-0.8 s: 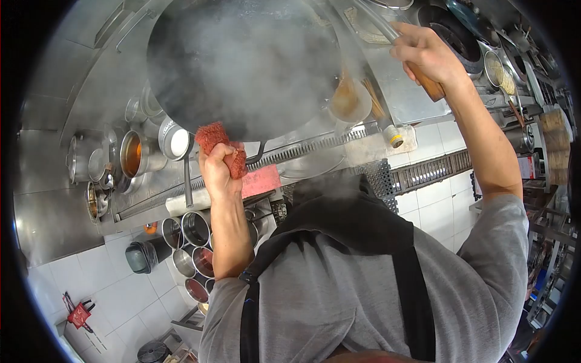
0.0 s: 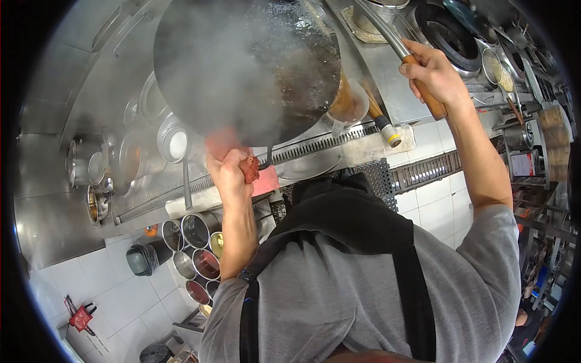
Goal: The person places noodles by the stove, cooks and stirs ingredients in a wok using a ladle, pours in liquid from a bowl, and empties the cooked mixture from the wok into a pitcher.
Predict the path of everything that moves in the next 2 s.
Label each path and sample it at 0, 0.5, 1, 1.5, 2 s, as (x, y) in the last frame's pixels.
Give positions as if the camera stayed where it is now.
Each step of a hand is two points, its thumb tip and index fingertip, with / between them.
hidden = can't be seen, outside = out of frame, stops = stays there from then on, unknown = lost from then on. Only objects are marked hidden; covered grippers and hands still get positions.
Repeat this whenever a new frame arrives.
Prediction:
large black wok: (247, 62) (251, 61) (259, 62) stops
metal ladle with wooden handle: (389, 36) (399, 41) (398, 45) (329, 57) (349, 75)
red cloth: (231, 152) (238, 149) (247, 151) (233, 148) (228, 142)
left hand: (241, 152)/(227, 131) (249, 152)/(233, 131) (257, 155)/(240, 135) (243, 150)/(232, 133) (237, 145)/(229, 128)
right hand: (403, 68)/(398, 41) (414, 78)/(407, 53) (408, 79)/(407, 60) (376, 120)/(372, 91) (391, 139)/(389, 117)

